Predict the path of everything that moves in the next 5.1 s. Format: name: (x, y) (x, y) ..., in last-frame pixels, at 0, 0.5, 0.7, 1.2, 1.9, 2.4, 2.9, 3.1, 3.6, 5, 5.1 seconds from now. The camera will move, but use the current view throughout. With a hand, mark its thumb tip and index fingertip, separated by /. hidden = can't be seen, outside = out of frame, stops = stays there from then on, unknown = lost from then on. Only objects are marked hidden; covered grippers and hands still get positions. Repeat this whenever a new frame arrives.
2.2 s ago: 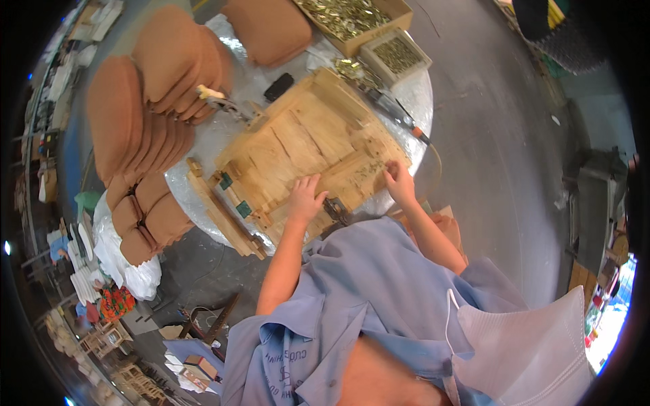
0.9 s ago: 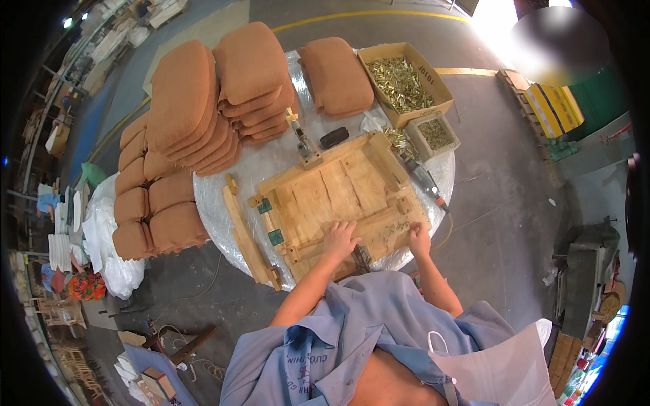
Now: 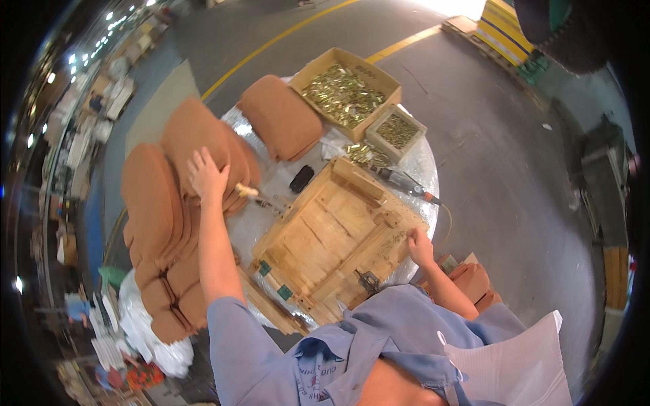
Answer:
brown upholstered cushion: (194, 140) (172, 132) (142, 135) (366, 242) (344, 222) (325, 234) (324, 226) (319, 235) stops
left hand: (226, 167)/(205, 147) (171, 138)/(159, 131) (107, 145)/(99, 146) (280, 271)/(286, 260) (287, 280)/(268, 276) (284, 284)/(274, 281) (337, 234)/(313, 225) (347, 190)/(326, 182) (343, 202)/(326, 192) (283, 244)/(266, 236) (282, 243)/(266, 234)
right hand: (411, 238)/(411, 235) (409, 238)/(409, 236) (409, 239)/(410, 236) (463, 228)/(434, 207) (385, 218)/(380, 212) (354, 231)/(351, 229) (368, 179)/(377, 170) (353, 176)/(362, 178) (361, 179)/(369, 183) (322, 188)/(317, 178) (322, 186)/(317, 177)

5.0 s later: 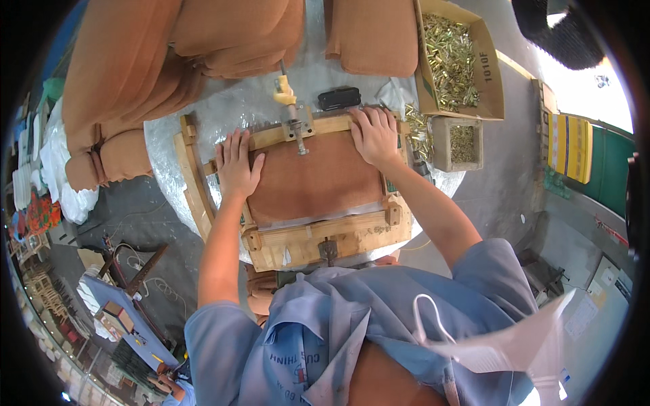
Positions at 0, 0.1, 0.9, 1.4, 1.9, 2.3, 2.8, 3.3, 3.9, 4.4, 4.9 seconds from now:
red-handled toggle clamp: (328, 250) (328, 250) (328, 250) (331, 241) (330, 238) (330, 239) (329, 251) (322, 236) (327, 249) stops
left hand: (261, 154)/(246, 131) (261, 152)/(247, 130) (262, 146)/(250, 127) (315, 226)/(320, 210) (312, 236)/(318, 215) (310, 224)/(309, 209) (309, 217)/(317, 186) (306, 215)/(306, 184) (260, 173)/(234, 153) (255, 153)/(240, 135) (251, 143)/(247, 141)
right hand: (353, 126)/(356, 112) (355, 125)/(358, 111) (352, 229)/(366, 218) (324, 264)/(336, 258) (324, 265)/(335, 257) (324, 268)/(335, 262) (331, 247)/(338, 247) (321, 224)/(329, 222) (352, 149)/(357, 124) (350, 131)/(352, 114) (352, 124)/(356, 122)

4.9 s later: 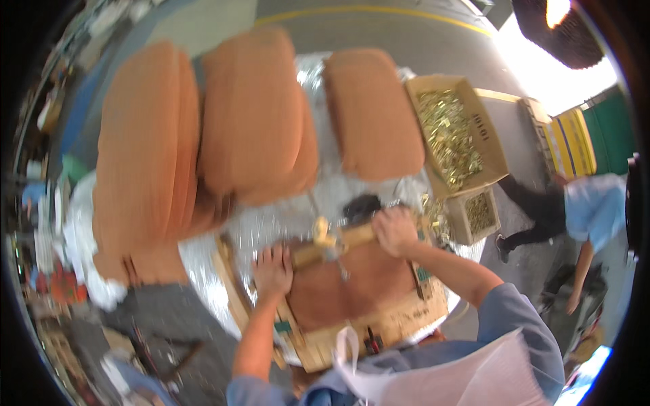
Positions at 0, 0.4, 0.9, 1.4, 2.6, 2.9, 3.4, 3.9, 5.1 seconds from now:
curved wooden rail: (235, 294) (235, 294) (238, 304) (266, 314) (342, 250) (336, 253) (340, 254) (345, 253) (345, 251)
yellow-handled toggle clamp: (329, 247) (329, 247) (329, 247) (329, 247) (329, 247) (329, 247) (329, 247) (330, 223) (334, 222)
left hand: (285, 255)/(281, 252) (279, 261)/(264, 253) (256, 324)/(241, 318) (281, 360)/(261, 357) (336, 276)/(313, 257) (342, 270)/(317, 253) (342, 270)/(319, 255) (348, 267)/(331, 248) (345, 266)/(331, 247)
right hand: (376, 224)/(379, 220) (393, 233)/(393, 224) (406, 324)/(402, 321) (416, 322)/(412, 319) (423, 304)/(419, 299) (422, 297)/(417, 294) (345, 225)/(338, 202) (288, 181)/(283, 184) (298, 167)/(294, 174)

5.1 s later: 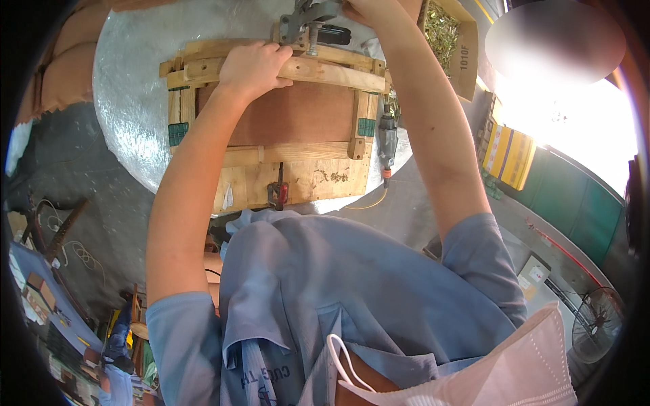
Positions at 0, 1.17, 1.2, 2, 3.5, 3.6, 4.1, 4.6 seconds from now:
curved wooden rail: (289, 70) (277, 74) (277, 74) (275, 71) (305, 66) stops
yellow-handled toggle clamp: (308, 20) (316, 36) (314, 36) (300, 26) (305, 28) stops
left hand: (285, 82)/(280, 56) (290, 86)/(281, 60) (291, 87)/(282, 60) (298, 83)/(289, 61) (188, 139)/(171, 130) (188, 141)/(171, 132) (179, 128)/(166, 116) (208, 185)/(190, 174)
right hand: outside outside outside outside (349, 137)/(367, 132) (348, 140)/(365, 134) (348, 123)/(362, 122) (336, 183)/(341, 177)

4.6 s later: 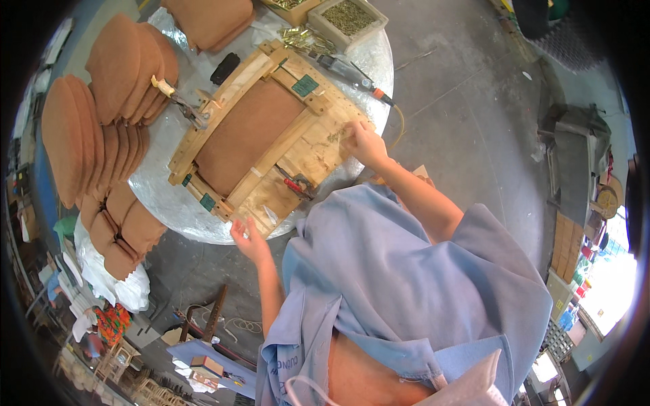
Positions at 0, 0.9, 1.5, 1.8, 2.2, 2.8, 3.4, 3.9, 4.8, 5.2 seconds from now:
handful of small screws: hidden (299, 143) (269, 165) (285, 172) (295, 160) (291, 161) hidden hidden hidden hidden
small brass bracket: hidden hidden hidden hidden hidden hidden hidden (308, 35) (281, 66) (265, 111)
left hand: (248, 217)/(238, 218) (262, 128)/(300, 109) (233, 147)/(247, 129) (254, 147)/(266, 155) (289, 140)/(298, 140) (263, 145)/(280, 149) (244, 157)/(261, 175) (244, 159)/(256, 175) (262, 133)/(272, 133) (263, 116)/(269, 115)
right hand: (346, 140)/(348, 131) (312, 145)/(305, 137) (336, 113)/(336, 110) (340, 128)/(340, 125) (324, 129)/(325, 127) (298, 133)/(295, 125) (309, 44)/(304, 43) (310, 36)/(316, 35) (282, 64)/(286, 67) (269, 110)/(274, 106)

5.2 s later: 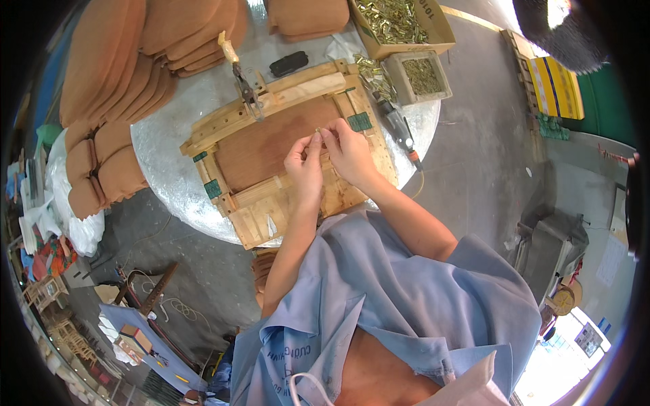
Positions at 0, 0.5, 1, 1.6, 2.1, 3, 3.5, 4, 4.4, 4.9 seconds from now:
small brass bracket: (320, 131) (315, 125) (321, 120) (284, 141) (252, 162) (228, 151) hidden hidden hidden hidden
small brass bracket: hidden hidden (312, 123) (285, 154) hidden hidden hidden hidden hidden hidden
left hand: (317, 136)/(321, 136) (315, 144)/(308, 140) (318, 129)/(308, 118) (273, 154)/(290, 154) (239, 186)/(254, 191) (211, 186)/(217, 194) (218, 167)/(216, 160) (221, 167)/(220, 154) (218, 169)/(216, 155) (241, 178)/(251, 178)
right hand: (325, 132)/(330, 131) (324, 123)/(327, 117) (327, 122)/(332, 120) (308, 136)/(313, 130) (252, 164)/(258, 160) (228, 152)/(240, 152) (284, 142)/(289, 140) (340, 117)/(339, 107) (335, 115)/(335, 105) (366, 119)/(375, 109)

